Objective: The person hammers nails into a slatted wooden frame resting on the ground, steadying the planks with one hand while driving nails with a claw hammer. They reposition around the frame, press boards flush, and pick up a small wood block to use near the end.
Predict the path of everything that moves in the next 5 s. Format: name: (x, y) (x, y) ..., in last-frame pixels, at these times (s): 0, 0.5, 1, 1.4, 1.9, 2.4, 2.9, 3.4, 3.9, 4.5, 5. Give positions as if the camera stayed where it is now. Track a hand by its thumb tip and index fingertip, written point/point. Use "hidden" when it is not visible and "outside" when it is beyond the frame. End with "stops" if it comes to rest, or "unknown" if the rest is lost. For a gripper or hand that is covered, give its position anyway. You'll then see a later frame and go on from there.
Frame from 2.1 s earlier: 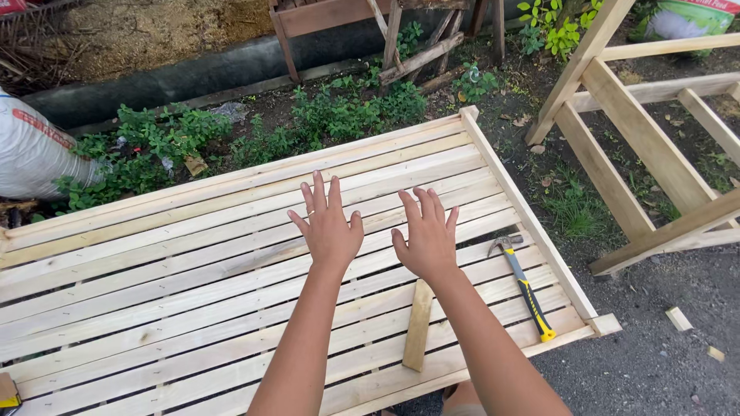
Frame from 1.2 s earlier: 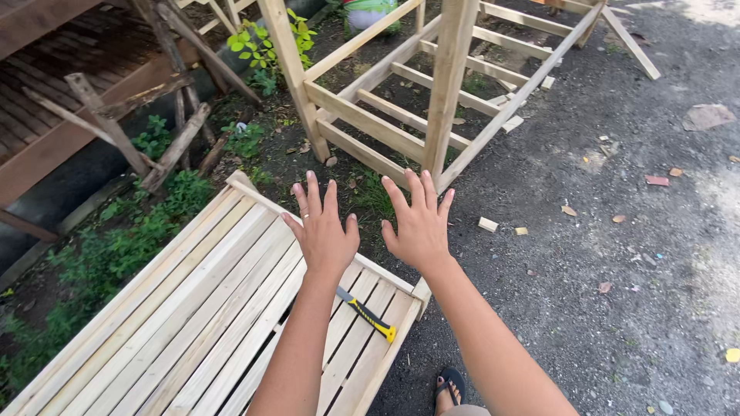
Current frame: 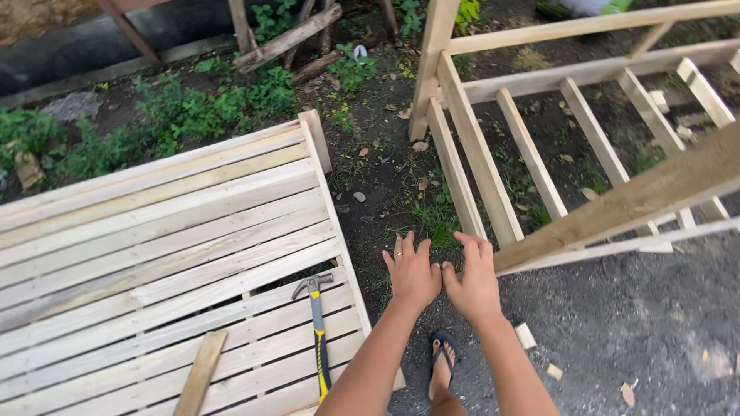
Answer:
claw hammer with yellow, grey and black handle: (319, 332) (319, 332) (316, 334) (328, 336) (285, 290) (241, 257) (249, 243) (259, 193) (266, 162) (243, 173) (258, 223)
short flat brown wood block: (201, 374) (201, 374) (201, 374) (201, 374) (201, 374) (197, 384) (212, 373) (268, 243) (264, 199) (209, 208) (209, 208)
left hand: (435, 269)/(425, 241) (388, 263)/(368, 248) (310, 285)/(294, 287) (315, 307)/(299, 305) (284, 284)/(273, 293) (209, 325)/(203, 345) (221, 335)/(239, 361) (299, 223)/(288, 250) (288, 178)/(280, 208) (293, 213)/(292, 231) (319, 237)/(319, 258)
right hand: (447, 266)/(459, 234) (399, 235)/(389, 210) (326, 242)/(309, 224) (294, 259)/(276, 253) (291, 297)/(283, 300) (239, 276)/(235, 275) (250, 261)/(246, 260) (258, 206)/(257, 205) (270, 175)/(267, 175) (249, 180)/(239, 181) (267, 231)/(255, 243)

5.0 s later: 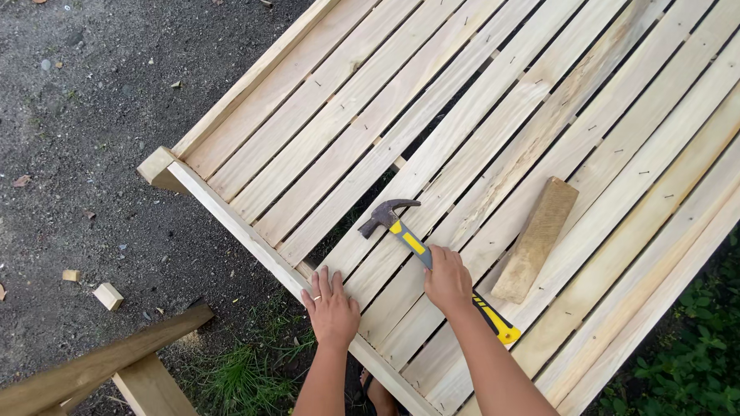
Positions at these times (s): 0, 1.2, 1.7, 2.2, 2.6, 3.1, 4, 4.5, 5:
claw hammer with yellow, grey and black handle: (439, 268) (443, 267) (440, 270) (437, 273) (437, 273) (424, 265) (417, 291) stops
long pale wooden slat: (457, 125) (457, 125) (457, 125) (457, 125) (457, 125) (457, 125) (415, 170) (402, 171) (422, 147)
left hand: (351, 295)/(335, 265) (370, 296)/(354, 261) (382, 354)/(365, 322) (386, 378)/(371, 351) (373, 286)/(349, 255) (363, 305)/(349, 275) (361, 312)/(359, 304) stops

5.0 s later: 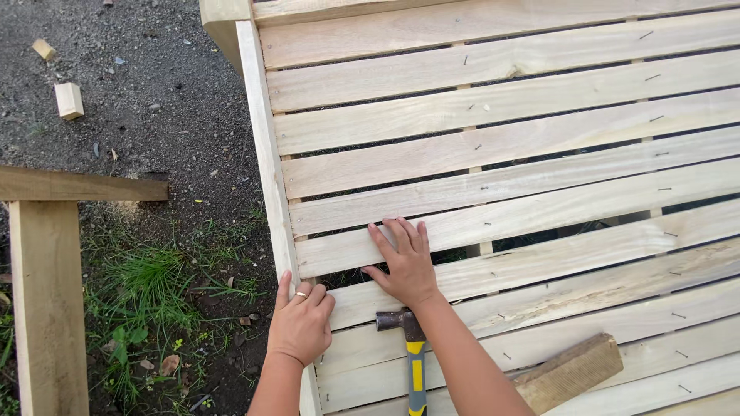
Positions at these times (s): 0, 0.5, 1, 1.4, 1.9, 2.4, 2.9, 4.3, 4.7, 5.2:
long pale wooden slat: (520, 215) (569, 206) (608, 201) (598, 200) (534, 214) (490, 224) (490, 225) (568, 209) (558, 212) (538, 213)
left hand: (322, 318)/(327, 305) (315, 315)/(321, 304) (304, 317)/(321, 271) (296, 321)/(316, 276) (313, 313)/(331, 272) (352, 270)/(341, 240) (359, 288)/(345, 250) (343, 292)/(331, 260) stops
right hand: (363, 269)/(371, 226) (356, 270)/(368, 227) (350, 272)/(360, 229) (346, 275)/(359, 231) (354, 273)/(366, 230) (363, 271)/(373, 229) (365, 272)/(372, 229) (352, 276)/(365, 232) stops

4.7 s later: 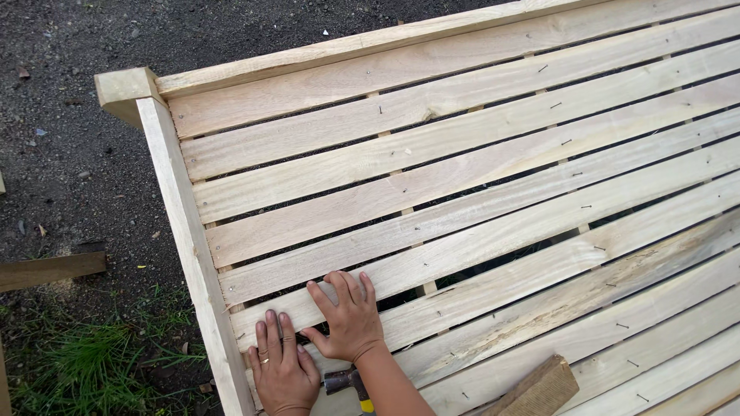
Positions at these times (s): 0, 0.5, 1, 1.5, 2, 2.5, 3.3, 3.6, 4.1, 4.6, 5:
long pale wooden slat: (497, 237) (479, 241) (451, 255) (436, 260) (438, 258) (477, 243) (485, 240) (449, 253) (437, 258) stops
left hand: (299, 348)/(282, 315) (303, 347)/(285, 313) (310, 345)/(291, 309) (316, 343)/(297, 306) (320, 338)/(299, 308) (313, 340)/(294, 315) (312, 342)/(295, 314) (318, 339)/(300, 311) (323, 337)/(304, 307) (329, 338)/(300, 308) (330, 345)/(298, 313)
right hand: (303, 331)/(312, 284) (307, 329)/(314, 283) (310, 325)/(316, 281) (315, 322)/(320, 280) (318, 319)/(321, 278) (311, 322)/(316, 280) (311, 321)/(315, 279) (317, 321)/(319, 278) (322, 319)/(324, 277) (320, 314)/(322, 274) (357, 334)/(374, 299)

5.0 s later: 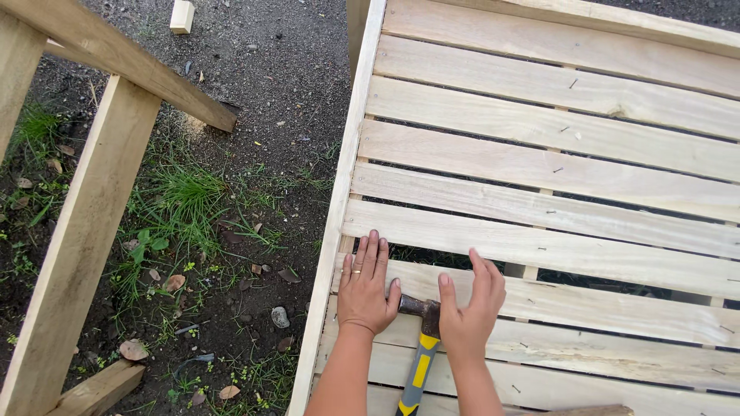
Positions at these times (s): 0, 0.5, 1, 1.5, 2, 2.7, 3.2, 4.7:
claw hammer with yellow, grey and black handle: (409, 401) (419, 393) (447, 363) (417, 299) (402, 291) (406, 302) (420, 303) (414, 301)
left hand: (395, 282)/(381, 239) (389, 281)/(379, 241) (394, 281)/(383, 241) (401, 283)/(389, 246) (407, 281)/(394, 247) (411, 278)/(399, 242) (410, 278)/(397, 237) (414, 283)/(419, 260)
right hand: (437, 279)/(469, 257) (403, 378)/(426, 372) (429, 347)/(433, 346) (404, 292)/(414, 289) (402, 291)/(416, 289) (404, 289)/(419, 280) (415, 295)/(428, 297) (413, 283)/(428, 281)

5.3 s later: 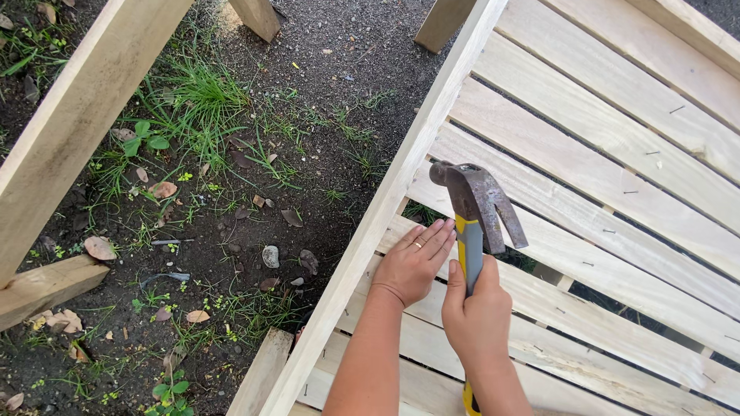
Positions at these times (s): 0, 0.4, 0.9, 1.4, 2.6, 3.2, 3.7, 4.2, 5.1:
claw hammer with yellow, grey and black handle: (473, 287) (476, 284) (454, 257) (539, 267) (530, 274) stops
left hand: (434, 262)/(448, 241) (435, 261)/(448, 237) (432, 268)/(448, 246) (427, 253)/(427, 212) (421, 235)/(416, 207) (393, 161)/(386, 151) (397, 154)/(390, 144) (407, 148)/(400, 145) (387, 169)/(380, 170)
right hand: (449, 259)/(461, 269) (448, 261)/(463, 263) (440, 250)/(456, 256) (514, 241)/(538, 237) (428, 247)/(440, 218) stops

